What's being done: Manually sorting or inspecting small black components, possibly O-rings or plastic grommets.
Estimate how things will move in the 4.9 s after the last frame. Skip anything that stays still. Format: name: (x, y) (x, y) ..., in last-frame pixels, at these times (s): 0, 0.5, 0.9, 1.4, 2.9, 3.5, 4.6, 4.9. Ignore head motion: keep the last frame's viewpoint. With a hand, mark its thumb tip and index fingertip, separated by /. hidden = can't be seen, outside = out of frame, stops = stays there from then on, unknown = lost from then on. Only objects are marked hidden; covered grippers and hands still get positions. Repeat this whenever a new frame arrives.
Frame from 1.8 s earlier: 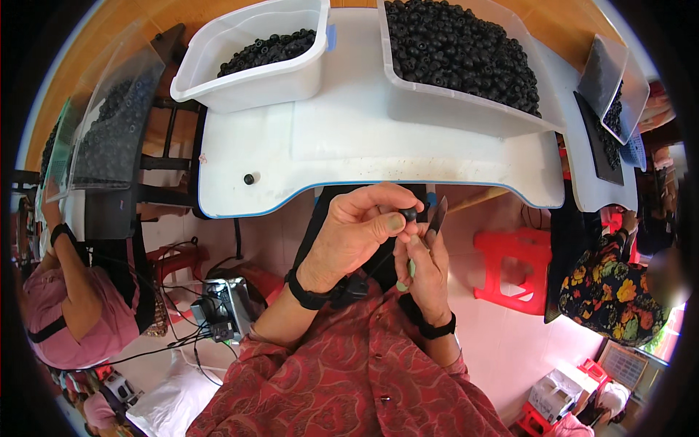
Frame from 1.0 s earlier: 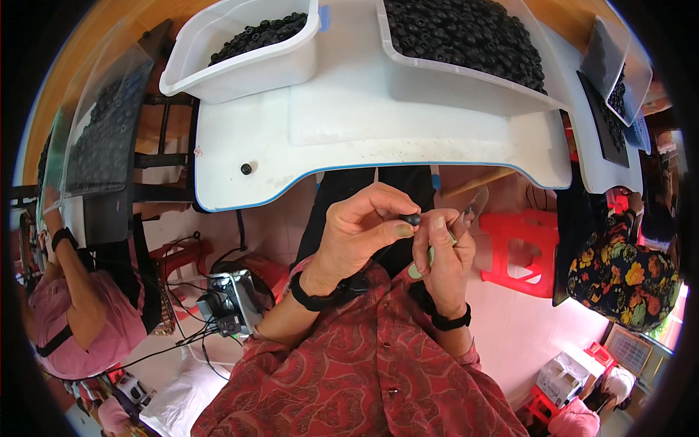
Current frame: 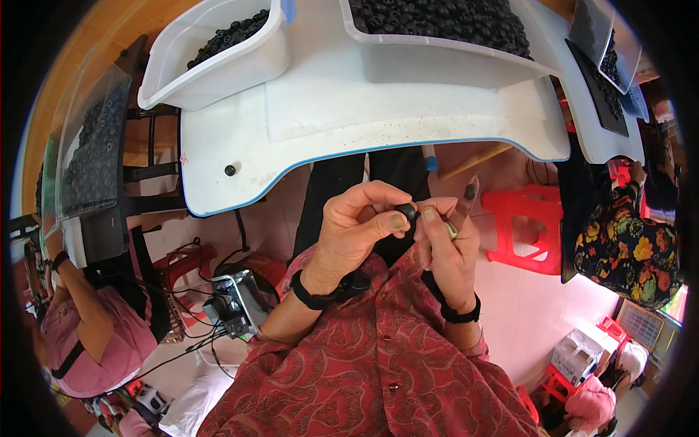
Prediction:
small knife with pale green handle: (452, 227) (424, 236) (420, 236) (420, 235) (414, 231) (440, 213) (434, 230) (411, 230)
small black plastic grommet: (405, 213) (407, 213) (407, 215) (407, 214) (397, 210) (392, 214) (390, 203) (391, 206)
left hand: (401, 221)/(405, 198) (399, 220)/(402, 199) (398, 222)/(401, 201) (400, 220)/(402, 199) (387, 217)/(391, 199) (380, 215)/(385, 208) (377, 201)/(383, 194) (375, 204)/(384, 198)
right hand: (428, 214)/(423, 211) (409, 223)/(416, 203) (408, 224)/(413, 199) (408, 225)/(417, 195) (404, 219)/(411, 194) (414, 206)/(416, 192) (403, 217)/(406, 205) (404, 221)/(399, 195)

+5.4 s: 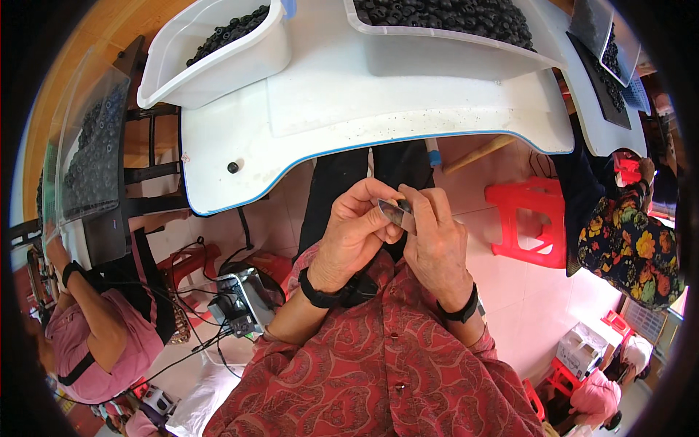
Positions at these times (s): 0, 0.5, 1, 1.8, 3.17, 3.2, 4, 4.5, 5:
small knife with pale green handle: (417, 226) (417, 227) (417, 213) (445, 223) (454, 214) (453, 214) (456, 217) (422, 229) (420, 230)
small black plastic grommet: (403, 205) (402, 207) (400, 225) (403, 196) (410, 207) (410, 207) (412, 215) stops
left hand: (383, 206)/(391, 194) (383, 207)/(389, 195) (387, 219)/(392, 211) (391, 195)/(402, 185) (398, 209)/(408, 187) (398, 208)/(408, 187) (405, 218)/(413, 199) (396, 213)/(401, 198) (394, 214)/(400, 200)
right hand: (410, 218)/(407, 190) (409, 218)/(407, 191) (413, 213)/(411, 188) (411, 207)/(413, 198) (424, 202)/(419, 205) (425, 201)/(419, 204) (425, 205)/(422, 213) (415, 224)/(414, 197) (414, 224)/(414, 194)

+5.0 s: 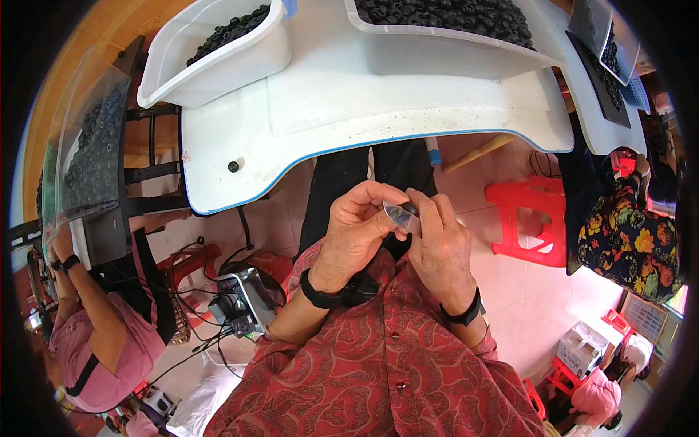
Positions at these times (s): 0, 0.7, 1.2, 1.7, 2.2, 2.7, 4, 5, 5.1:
small knife with pale green handle: (422, 228) (422, 232) (431, 208) (417, 229) (417, 218) (414, 230) (438, 229) stops
small black plastic grommet: (408, 210) (407, 215) (399, 217) (403, 213) (395, 211) hidden (397, 200) stops
left hand: (395, 212)/(401, 198) (395, 216)/(398, 205) (393, 221)/(391, 213) (391, 215)/(393, 203) (388, 215)/(389, 203) unknown
right hand: (415, 222)/(415, 192) (415, 224)/(413, 194) (426, 208)/(428, 188) (409, 220)/(412, 194) (416, 213)/(417, 193) (407, 219)/(408, 194) (404, 211)/(404, 199) stops

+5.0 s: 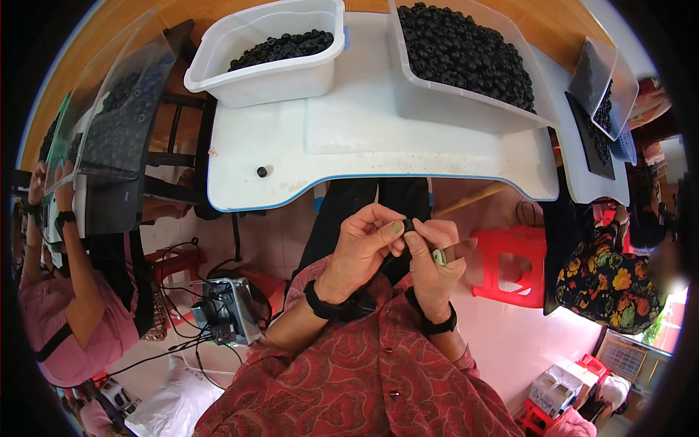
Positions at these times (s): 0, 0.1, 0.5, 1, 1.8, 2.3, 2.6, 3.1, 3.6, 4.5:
small knife with pale green handle: (442, 256) (442, 255) (444, 251) (447, 237) (437, 227) (438, 234) (440, 236) (442, 238) (439, 236) (462, 235)
small black plastic grommet: (408, 225) (409, 223) (410, 224) (410, 236) (403, 203) hidden hidden hidden hidden hidden
small black plastic grommet: hidden hidden hidden hidden hidden hidden hidden hidden (441, 163) (437, 215)
left hand: (395, 223)/(400, 218) (396, 223)/(401, 218) (397, 222)/(400, 217) (399, 228)/(403, 227) (391, 196)/(391, 195) (302, 35)/(307, 37) (462, 76)/(455, 65) (460, 79)/(452, 73) (436, 164)/(444, 145) (434, 226)/(437, 203)
right hand: (409, 237)/(415, 226) (409, 237)/(417, 227) (414, 233)/(419, 232) (424, 227)/(422, 240) (421, 213)/(418, 225) (423, 219)/(421, 232) (424, 221)/(422, 234) (425, 225)/(423, 235) (421, 223)/(420, 231) (449, 220)/(441, 226)

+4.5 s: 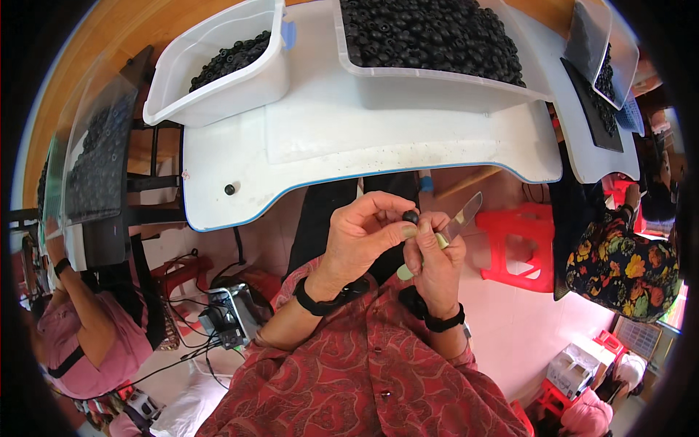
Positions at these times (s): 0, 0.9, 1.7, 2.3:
small knife with pale green handle: (442, 237) (423, 250) (415, 246) (415, 248)
small black plastic grommet: (411, 217) (402, 223) (403, 229) (402, 232)
left hand: (408, 230)/(410, 204) (392, 227)/(401, 209) (390, 233)/(400, 217) (390, 231)/(395, 224)
right hand: (426, 222)/(418, 228) (410, 231)/(413, 216) (403, 240)/(410, 213) (402, 238)/(408, 213)

